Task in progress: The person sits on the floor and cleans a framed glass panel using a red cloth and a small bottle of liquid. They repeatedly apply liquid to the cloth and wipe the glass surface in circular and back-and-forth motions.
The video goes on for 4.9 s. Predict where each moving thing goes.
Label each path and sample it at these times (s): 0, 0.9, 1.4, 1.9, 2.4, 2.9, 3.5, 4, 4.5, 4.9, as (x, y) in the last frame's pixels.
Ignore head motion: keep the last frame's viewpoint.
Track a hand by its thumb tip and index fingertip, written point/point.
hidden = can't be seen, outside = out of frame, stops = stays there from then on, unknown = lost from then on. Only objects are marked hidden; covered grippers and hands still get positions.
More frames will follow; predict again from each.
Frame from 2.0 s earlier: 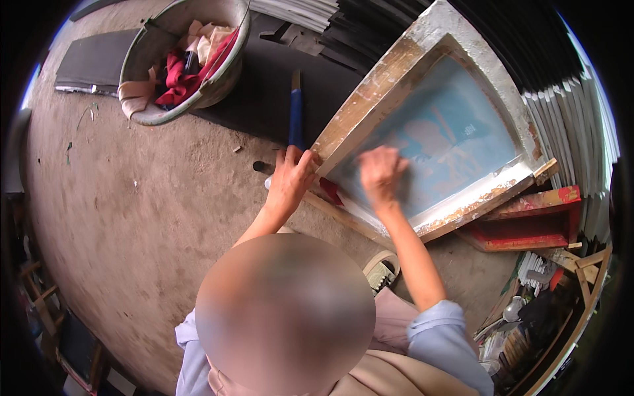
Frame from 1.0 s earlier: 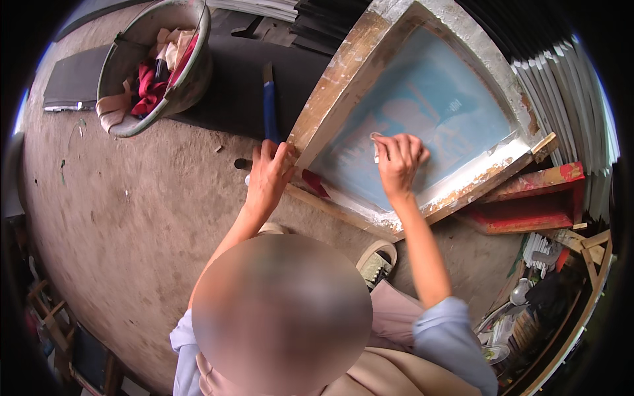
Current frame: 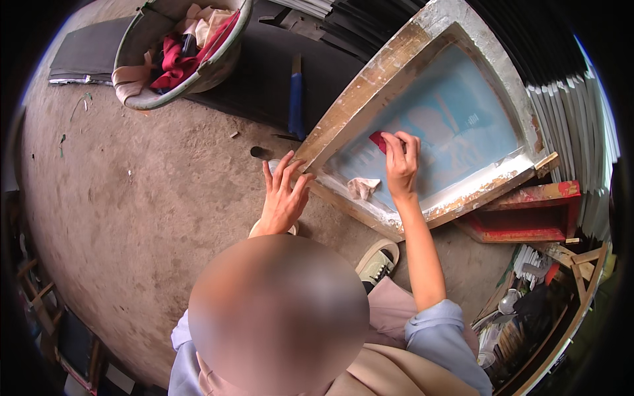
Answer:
red cloth: (379, 141) (367, 133) (344, 152) (379, 138) (392, 136) (352, 171) (380, 131) (340, 148) (331, 169) (339, 177)
left hand: (301, 191)/(313, 177) (311, 180)/(322, 161) (312, 186)/(320, 161) (312, 185)/(316, 155) (311, 190)/(309, 156) (317, 196)/(311, 155) (316, 197)/(305, 155) (316, 196)/(306, 155) (316, 194)/(310, 155) (304, 205)/(312, 171)
right hand: (388, 144)/(384, 137) (369, 152)/(360, 145) (363, 157)/(354, 151) (383, 151)/(379, 143) (386, 152)/(381, 144) (368, 164)/(361, 160) (391, 138)/(384, 136) (356, 150)/(350, 144) (337, 181)/(330, 171) (364, 182)/(368, 173)

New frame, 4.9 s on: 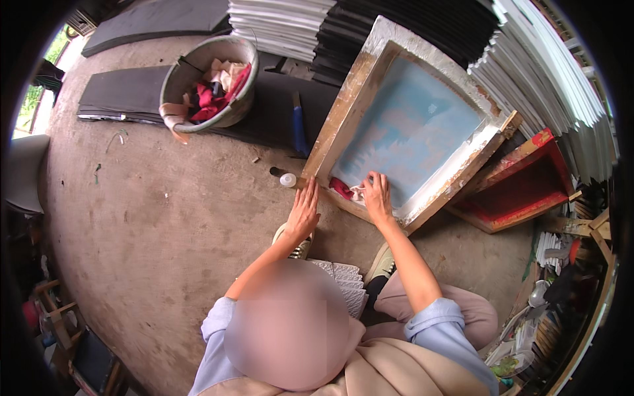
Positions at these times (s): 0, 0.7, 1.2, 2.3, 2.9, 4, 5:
small white cloth: (359, 193) (332, 195) (317, 193) (316, 190) (318, 187) (381, 147) (396, 139)
small translucent plastic bottle: (288, 180) (288, 180) (288, 180) (304, 193) (287, 188) (282, 177) (282, 177)
left hand: (315, 214)/(317, 183) (318, 182)/(314, 181) (291, 196)/(279, 174) (304, 205)/(304, 184) (295, 195)/(289, 179) (313, 167)/(311, 136) (315, 172)/(312, 137)
right hand: (362, 188)/(363, 179) (339, 186)/(340, 183) (324, 190)/(322, 185) (324, 190)/(320, 189) (332, 184)/(327, 181) (381, 159)/(374, 156) (399, 148)/(393, 144)

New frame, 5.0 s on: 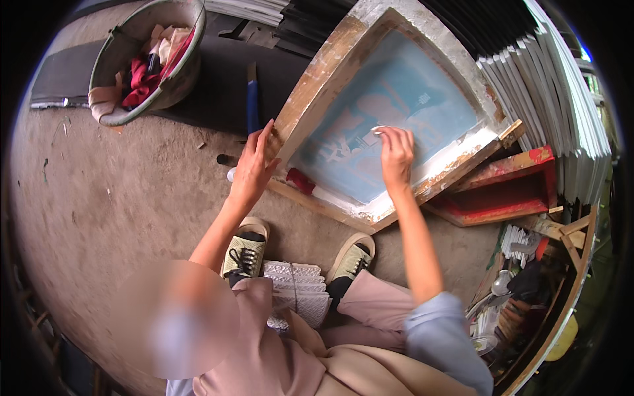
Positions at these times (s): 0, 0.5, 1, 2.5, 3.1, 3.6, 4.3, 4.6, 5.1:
red cloth: (300, 181) (300, 181) (300, 181) (300, 181) (293, 180) (369, 133) (356, 136) (358, 127) (378, 135)
small white cloth: (380, 132) (376, 135) (347, 138) (311, 151) (332, 191) stops
right hand: (378, 137)/(371, 132) (379, 137)/(373, 133) (346, 150)/(339, 144) (311, 166)/(304, 158) (300, 187)/(295, 177) (376, 140)/(374, 134) (362, 138)/(356, 135) (367, 127)/(363, 124) (380, 135)/(376, 134)

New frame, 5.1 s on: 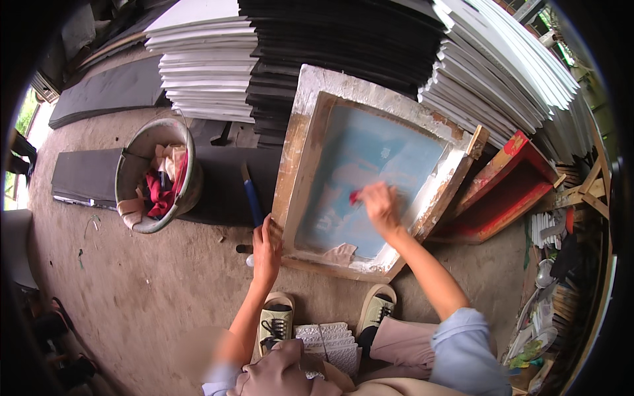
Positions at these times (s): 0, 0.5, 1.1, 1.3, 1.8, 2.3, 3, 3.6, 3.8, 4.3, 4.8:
red cloth: (356, 197) (341, 206) (321, 226) (326, 205) (324, 207) (329, 210) (309, 225) (314, 226) (320, 200) (331, 229) (338, 226)
right hand: (362, 194)/(358, 194) (347, 204)/(345, 206) (331, 215)/(329, 219) (331, 202)/(328, 206) (327, 215)/(325, 214) (335, 222)/(325, 215) (317, 231)/(308, 227) (325, 228)/(317, 227) (327, 205)/(320, 201) (337, 228)/(331, 229) (346, 223)/(337, 222)

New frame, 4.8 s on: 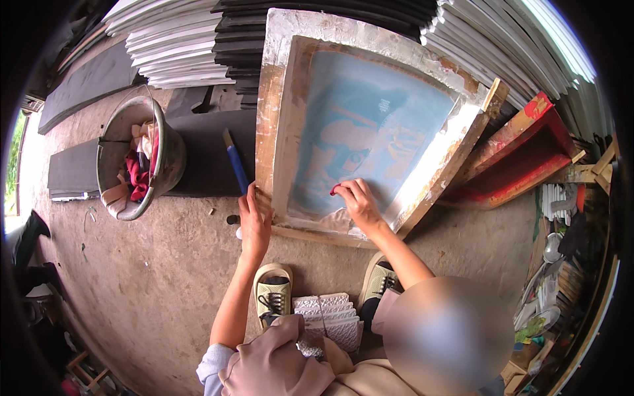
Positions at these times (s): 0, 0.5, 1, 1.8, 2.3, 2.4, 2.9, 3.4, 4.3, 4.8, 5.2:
red cloth: (336, 189) (302, 193) (308, 203) (265, 245) (284, 234) (288, 236) (281, 251) stops
small white cloth: (339, 220) (339, 220) (339, 220) (339, 220) (338, 213) (331, 214) (320, 219) (289, 222) (277, 239) (279, 234) (311, 189)
small translucent plastic bottle: (240, 233) (240, 233) (240, 233) (240, 233) (240, 233) (240, 233) (240, 233) (245, 235) (250, 244) (247, 243) (240, 234)
left hand: (269, 213)/(252, 183) (272, 211)/(254, 181) (273, 215)/(254, 188) (250, 253)/(245, 235) (276, 233)/(273, 226) (281, 235)/(278, 228) (273, 251)/(263, 240) (258, 235)/(244, 219) (257, 252)/(249, 233) (259, 246)/(248, 230) (254, 231)/(245, 218)
right hand: (344, 186)/(334, 185) (313, 182)/(304, 184) (317, 205)/(309, 199) (276, 224)/(268, 215) (346, 202)/(343, 198) (340, 217)/(335, 207) (322, 218)/(322, 213) (289, 216)/(292, 213) (274, 232)/(272, 227) (279, 226)/(275, 222) (318, 193)/(311, 188)

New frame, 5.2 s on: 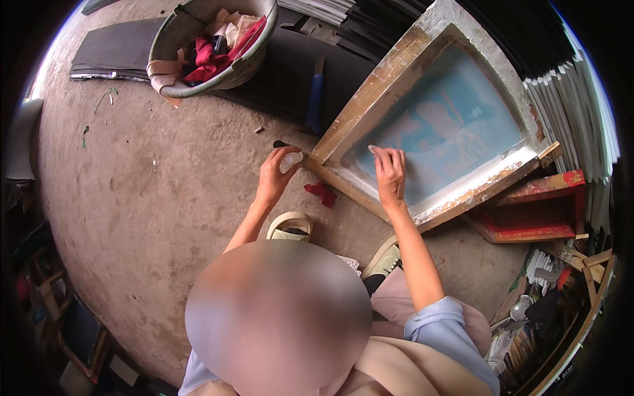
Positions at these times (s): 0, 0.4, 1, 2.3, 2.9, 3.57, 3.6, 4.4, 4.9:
small white cloth: (374, 150) (361, 157) (364, 144) (380, 149) (371, 161) (379, 177) (379, 176) (379, 172) (390, 159)
left hand: (300, 166)/(298, 149) (317, 159)/(311, 132) (331, 152)/(330, 125) stops
right hand: (378, 157)/(376, 150) (367, 161)/(361, 156) (369, 148)/(367, 146) (382, 154)/(381, 153) (375, 160)/(376, 160) (384, 175)/(384, 174) (382, 177)/(381, 176) (381, 172)/(382, 172) (394, 165)/(392, 164)

